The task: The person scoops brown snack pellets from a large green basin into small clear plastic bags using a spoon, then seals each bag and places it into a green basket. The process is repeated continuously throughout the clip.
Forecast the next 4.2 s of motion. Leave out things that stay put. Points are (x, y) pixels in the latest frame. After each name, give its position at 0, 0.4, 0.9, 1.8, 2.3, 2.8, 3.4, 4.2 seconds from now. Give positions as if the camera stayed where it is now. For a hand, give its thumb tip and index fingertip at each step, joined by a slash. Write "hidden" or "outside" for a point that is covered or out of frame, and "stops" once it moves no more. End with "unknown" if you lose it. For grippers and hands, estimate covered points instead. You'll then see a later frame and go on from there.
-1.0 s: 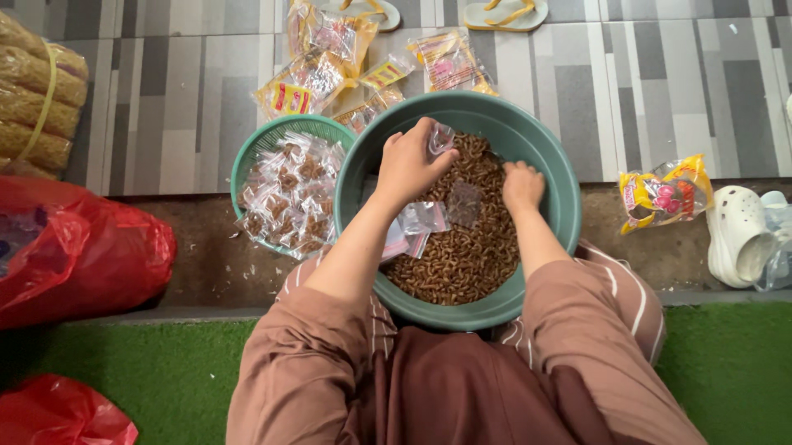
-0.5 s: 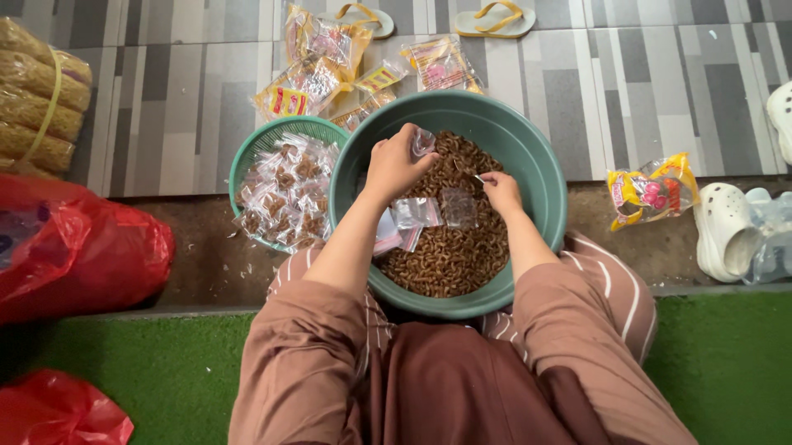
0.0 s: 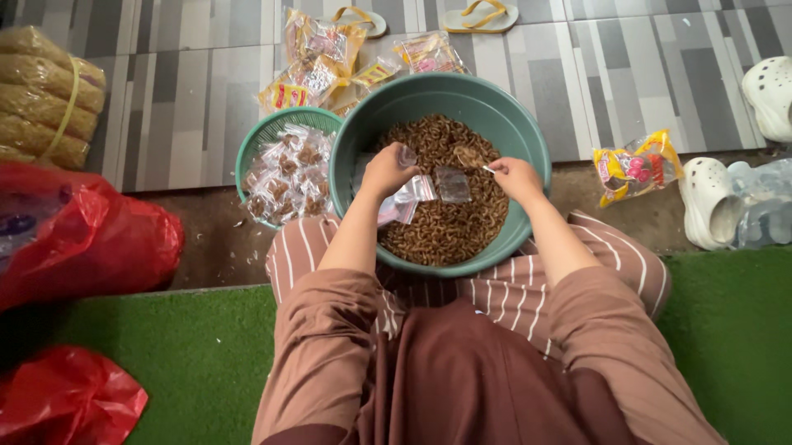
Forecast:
small clear plastic bag: (406, 157) (426, 177) (456, 184) (401, 164) (400, 201) (406, 199) (428, 210) (420, 219)
metal spoon: (480, 164) (477, 166) (470, 181) hidden hidden (495, 220) stops
left hand: (417, 170)/(404, 151) (431, 190)/(423, 165) (459, 202)/(460, 169) (383, 131)/(428, 107) (409, 200)/(401, 159) (421, 219)/(387, 168) (434, 226)/(436, 216) (410, 215)/(411, 214)
right hand: (497, 173)/(492, 166) (495, 173)/(489, 166) (486, 189)/(481, 189) (491, 210)/(494, 213) (475, 200)/(475, 178) (417, 199)/(416, 195) (443, 201)/(438, 201) (430, 218)/(438, 211)

